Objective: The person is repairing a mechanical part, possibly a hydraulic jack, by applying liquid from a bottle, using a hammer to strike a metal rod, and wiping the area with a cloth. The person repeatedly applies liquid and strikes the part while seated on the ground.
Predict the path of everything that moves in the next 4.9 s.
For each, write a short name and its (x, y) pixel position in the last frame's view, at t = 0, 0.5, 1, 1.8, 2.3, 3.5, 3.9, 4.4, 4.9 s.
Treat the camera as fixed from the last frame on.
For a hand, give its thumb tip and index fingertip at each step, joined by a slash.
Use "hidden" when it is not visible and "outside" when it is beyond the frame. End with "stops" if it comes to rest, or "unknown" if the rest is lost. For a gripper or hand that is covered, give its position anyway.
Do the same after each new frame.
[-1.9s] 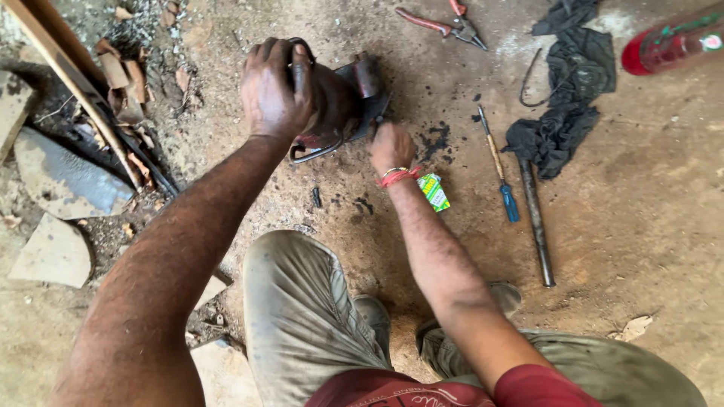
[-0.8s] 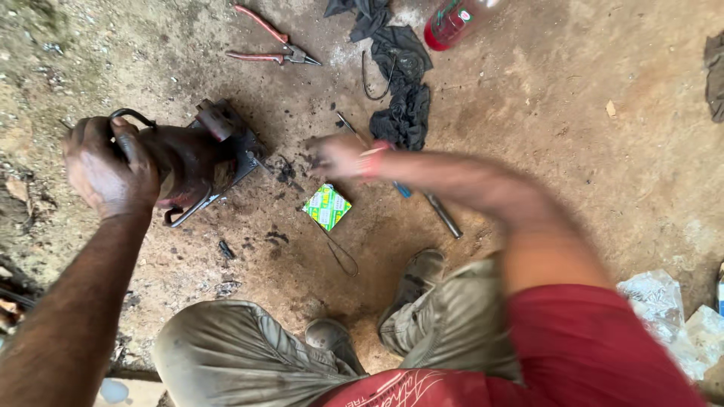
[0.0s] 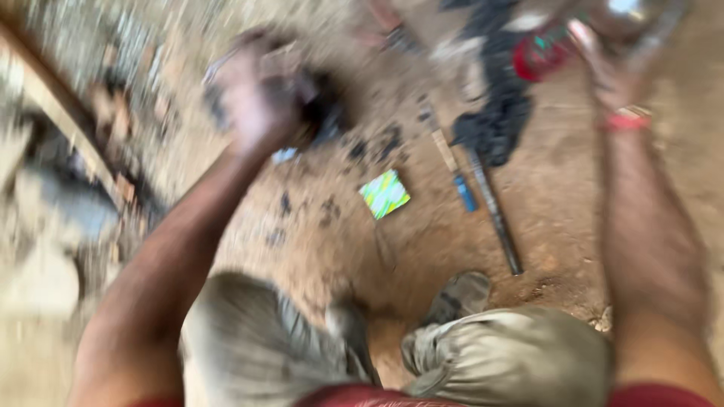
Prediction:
plastic bottle of red liquid: (588, 32) (442, 186) (419, 188) (486, 153) (494, 155) (507, 135) (509, 132) (508, 131) (482, 118)
teal bottle cap: hidden (426, 150) (386, 178) (390, 161) (397, 168) (401, 156) (400, 155) (401, 154) (385, 146)
left hand: (285, 68)/(276, 41) (407, 163)/(424, 129) (398, 172)/(388, 182) (396, 178)/(392, 151) (406, 183)/(402, 157) (410, 172)/(405, 148) (411, 170)/(404, 146) (411, 169)/(405, 145) (401, 166)/(392, 134)
right hand: (572, 29)/outside (425, 208)/(421, 144) (413, 219)/(408, 156) (453, 191)/(426, 130) (453, 190)/(428, 138) (462, 172)/(425, 124) (461, 170)/(425, 121) (460, 168)/(426, 120) (463, 154)/(481, 82)

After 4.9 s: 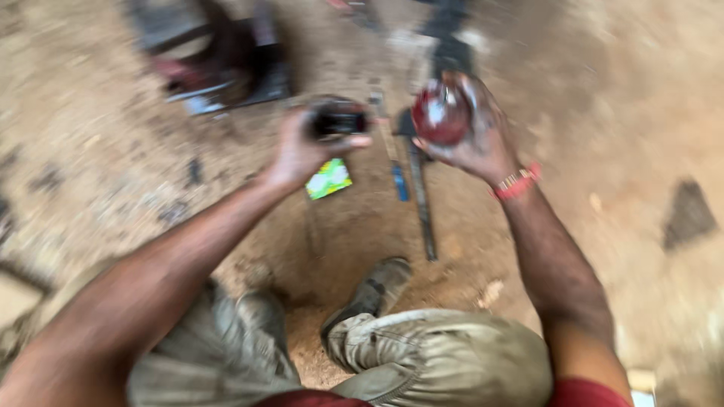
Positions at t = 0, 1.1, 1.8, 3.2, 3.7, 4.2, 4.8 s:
plastic bottle of red liquid: (443, 113) (530, 91) stops
teal bottle cap: (351, 121) (365, 125) (372, 135) (291, 76) (293, 78) (326, 77) (606, 92)
left hand: (366, 145)/(358, 110) (368, 148)/(368, 117) (373, 154)/(375, 122) unknown
right hand: (420, 145)/(453, 77) (455, 134)/(456, 118) (379, 156)/(379, 124) (287, 90)/(284, 68) (286, 91)/(287, 67) (318, 89)/(316, 66) (591, 102)/(615, 83)

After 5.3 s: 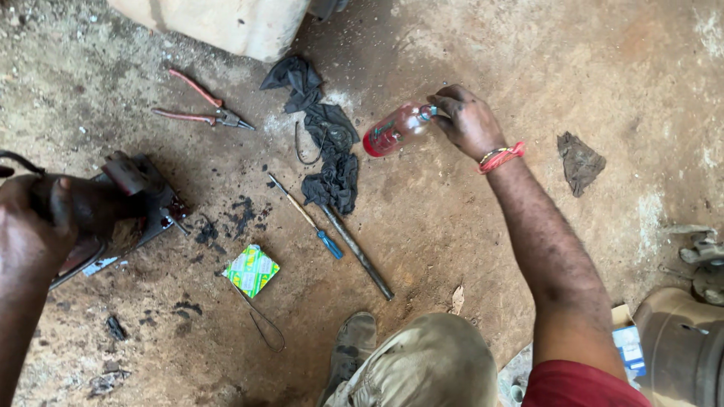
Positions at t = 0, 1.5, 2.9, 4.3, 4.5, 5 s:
teal bottle cap: (436, 110) (407, 129) (418, 119) stops
jack's thin metal valve screw: (178, 223) (178, 223) (178, 223) (176, 224) (159, 228) (161, 232)
left hand: (63, 187)/(44, 186) (396, 166)/(385, 107) (206, 143)/(172, 84) (44, 175)/(26, 165) (47, 170)/(22, 157) (41, 173)/(25, 158)
right hand: (435, 118)/(430, 100) (411, 132)/(401, 118) (379, 152)/(386, 150) (176, 235)/(173, 235) (144, 242)/(137, 240) (181, 194)/(173, 191)

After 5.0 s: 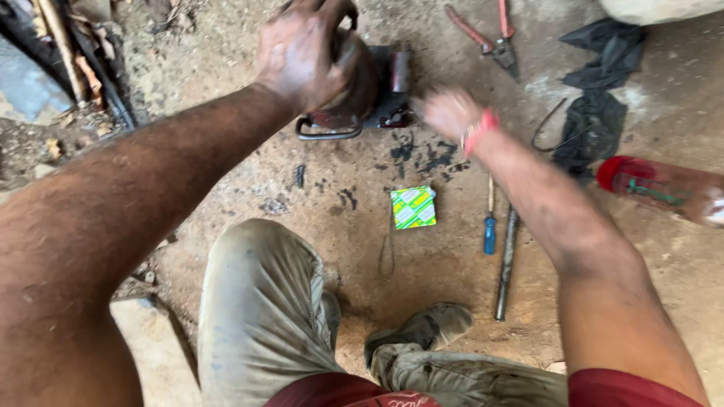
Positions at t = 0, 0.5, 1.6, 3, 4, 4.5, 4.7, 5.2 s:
left hand: (351, 38)/(347, 14) (346, 38)/(341, 17) (348, 36)/(342, 16) (349, 34)/(345, 12) (333, 34)/(339, 15) (337, 30)/(337, 14) (340, 34)/(338, 11) (327, 39)/(331, 27)
right hand: (413, 109)/(407, 101) (357, 122)/(354, 123) (386, 153)/(384, 144) (372, 124)/(415, 102) (364, 120)/(403, 97) (370, 149)/(374, 149) (374, 135)/(366, 146) (359, 135)/(358, 137)

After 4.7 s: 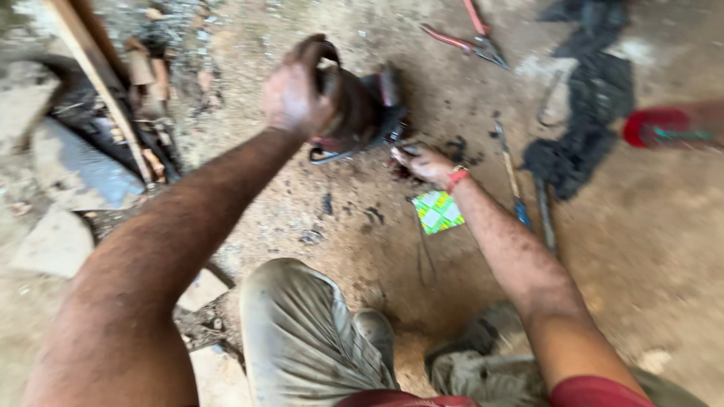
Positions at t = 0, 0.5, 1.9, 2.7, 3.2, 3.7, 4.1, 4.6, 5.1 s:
long steel rod: (546, 224) (546, 224) (568, 241) (438, 179) (405, 155) (395, 126) (395, 126) (395, 126) (396, 114)
left hand: (332, 71)/(327, 54) (322, 78)/(324, 68) (338, 66)/(319, 44) (360, 60)/(341, 52) (358, 61)/(342, 53) (357, 65)/(340, 50) (348, 69)/(334, 56) (334, 62)/(325, 56) (339, 61)/(323, 63)
right hand: (386, 152)/(382, 163) (374, 156)/(374, 158) (570, 289)/(577, 285) (483, 236)/(498, 242) (410, 223)/(416, 228) (428, 131)/(402, 141) (412, 133)/(397, 143) (410, 137)/(394, 146) (406, 168)/(404, 173)

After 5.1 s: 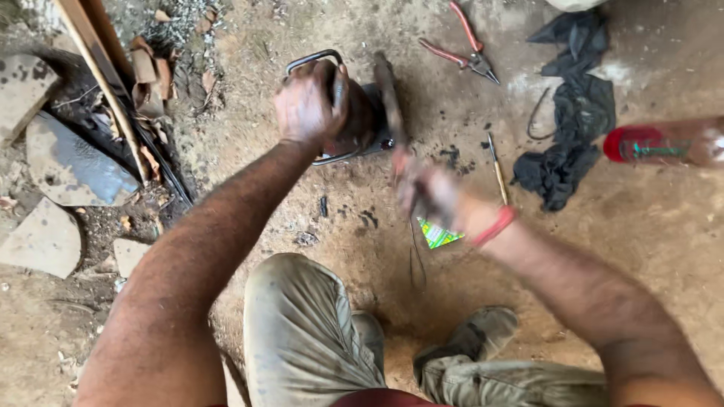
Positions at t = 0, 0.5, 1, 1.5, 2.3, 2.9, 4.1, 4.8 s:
long steel rod: (396, 122) (387, 114) (383, 112) (378, 118) (376, 113) (385, 108) stops
left hand: (343, 69)/(327, 71) (341, 70)/(326, 78) (329, 75)/(311, 79) (332, 71)/(318, 78) (324, 67)/(309, 72) (325, 68)/(311, 75) (334, 68)/(318, 73) (323, 68)/(309, 78)
right hand: (403, 174)/(401, 179) (385, 171)/(385, 180) (379, 183)/(383, 190) (384, 195)/(387, 205) (379, 192)/(385, 199) (383, 196)/(399, 200) (392, 178)/(397, 192) (382, 179)/(389, 205)

